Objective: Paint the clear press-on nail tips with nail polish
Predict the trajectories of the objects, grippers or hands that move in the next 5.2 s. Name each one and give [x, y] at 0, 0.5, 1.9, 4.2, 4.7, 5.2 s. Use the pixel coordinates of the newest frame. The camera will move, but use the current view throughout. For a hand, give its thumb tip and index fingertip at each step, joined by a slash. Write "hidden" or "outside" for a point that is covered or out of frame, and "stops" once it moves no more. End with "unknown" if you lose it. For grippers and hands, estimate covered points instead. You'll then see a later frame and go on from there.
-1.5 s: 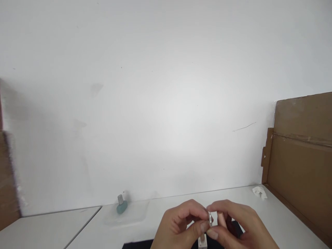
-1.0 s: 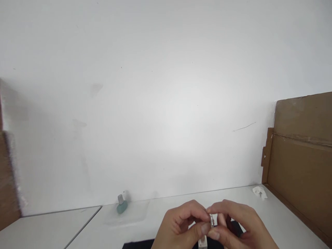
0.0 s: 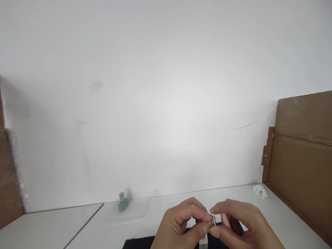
pink nail polish brush cap: [225, 220] [240, 191] [237, 204] hidden hidden [257, 194]
clear nail tip on a metal stand: [214, 220] [205, 207] [220, 227] outside stops
left hand: [215, 222]/[214, 227] [210, 208]/[204, 209] [225, 230]/[215, 229] outside unknown
right hand: [210, 226]/[209, 220] [244, 181]/[234, 175] [232, 189]/[233, 196] unknown

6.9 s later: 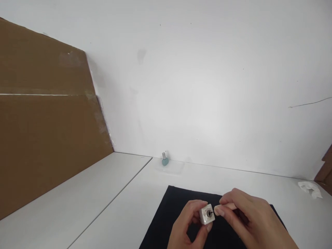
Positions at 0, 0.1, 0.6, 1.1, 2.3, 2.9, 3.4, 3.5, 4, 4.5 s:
pink nail polish brush cap: [224, 208] [224, 209] [219, 205] [219, 207] [219, 206] [219, 208] [219, 208] [217, 207] [216, 208] [216, 210]
left hand: [206, 222]/[208, 208] [206, 222]/[209, 208] [212, 222]/[206, 211] [209, 212]/[210, 211] [210, 223]/[207, 210] [211, 224]/[209, 214] [213, 227]/[210, 217] [212, 226]/[210, 211] [209, 223]/[209, 213] [207, 223]/[209, 214]
right hand: [221, 205]/[223, 215] [219, 206]/[222, 215] [217, 202]/[217, 211] [216, 199]/[220, 213] [218, 197]/[220, 210] [217, 200]/[221, 215] [216, 200]/[219, 214] [217, 199]/[218, 210] [216, 199]/[218, 210] [215, 202]/[217, 213]

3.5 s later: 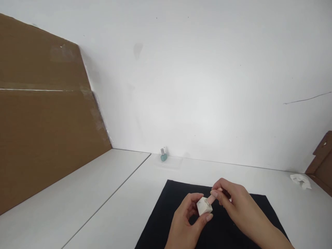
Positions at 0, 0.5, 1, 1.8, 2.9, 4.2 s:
pink nail polish brush cap: [214, 196] [213, 197] [212, 199] [220, 194] [211, 201] [260, 174]
open square white polish bottle: [204, 206] [202, 207] [202, 207] [201, 201] [203, 204] [185, 194]
left hand: [209, 214]/[207, 201] [206, 212]/[206, 202] [204, 212]/[206, 203] [199, 208]/[201, 197] [203, 211]/[203, 201] [186, 194]/[185, 190]
right hand: [213, 189]/[214, 199] [212, 190]/[214, 199] [212, 192]/[213, 202] [220, 185]/[221, 196] [214, 196]/[212, 206] [265, 166]/[260, 176]

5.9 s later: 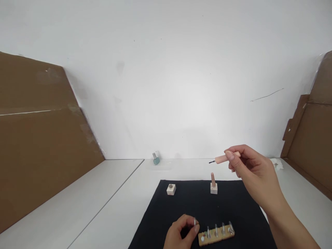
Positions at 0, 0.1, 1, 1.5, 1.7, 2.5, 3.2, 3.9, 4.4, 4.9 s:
pink nail polish brush cap: [226, 158] [226, 157] [202, 179] [199, 180] [199, 182] [203, 174] [201, 179] [204, 175] [199, 180] [200, 179]
clear nail tip on a metal stand: [196, 222] [195, 220] [193, 193] [196, 194] [195, 194] [197, 196] [196, 195] [194, 192] stops
right hand: [226, 150]/[225, 159] [227, 149]/[226, 158] [197, 167]/[203, 186] [193, 171]/[202, 184] [193, 173]/[202, 186] [197, 165]/[205, 180] [196, 168]/[205, 182] [198, 165]/[206, 179] [194, 170]/[203, 182] [195, 170]/[204, 182]

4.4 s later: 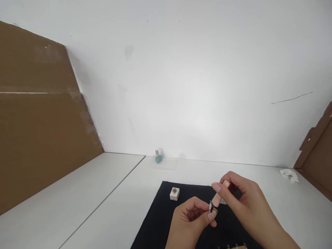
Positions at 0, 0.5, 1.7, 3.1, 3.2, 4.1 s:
pink nail polish brush cap: [220, 194] [220, 193] [222, 200] [237, 190] [233, 189] [217, 192]
clear nail tip on a metal stand: [211, 207] [212, 206] [217, 218] [207, 205] [207, 203] [205, 204]
left hand: [219, 210]/[211, 213] [218, 211]/[211, 216] [212, 217]/[218, 223] [216, 210]/[210, 211] [215, 210]/[210, 209] [210, 205]/[207, 212]
right hand: [213, 181]/[224, 198] [213, 181]/[225, 198] [213, 186]/[227, 205] [231, 178]/[237, 196] [228, 178]/[230, 192] [213, 183]/[216, 194]

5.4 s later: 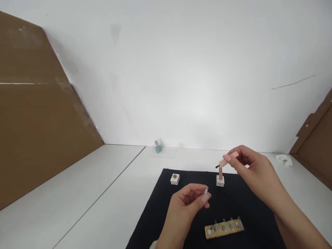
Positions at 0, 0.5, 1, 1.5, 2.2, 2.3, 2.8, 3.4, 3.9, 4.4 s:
pink nail polish brush cap: [228, 159] [255, 156] [254, 154] [250, 153] [247, 155] [248, 154] [241, 159] [219, 165] [196, 178] [194, 181]
open square white polish bottle: [175, 179] [175, 179] [175, 179] [175, 179] [175, 179] [175, 179] [175, 179] [182, 178] [184, 184] [186, 186]
clear nail tip on a metal stand: [206, 191] [212, 227] [211, 228] [212, 228] [211, 230] [210, 229] [209, 230] [209, 230] hidden hidden
left hand: [211, 194]/[207, 193] [213, 231]/[211, 235] [212, 231]/[211, 235] [213, 230]/[213, 235] [212, 231]/[213, 233] [212, 231]/[213, 234] [195, 226]/[195, 212] [182, 181]/[183, 177] [184, 187]/[186, 178] [185, 190]/[189, 179]
right hand: [224, 155]/[226, 165] [252, 149]/[253, 161] [250, 148]/[252, 159] [245, 149]/[247, 158] [243, 150]/[244, 159] [244, 149]/[244, 158] [238, 154]/[238, 163] [217, 162]/[217, 166] [197, 177]/[197, 182] [195, 180]/[194, 184]

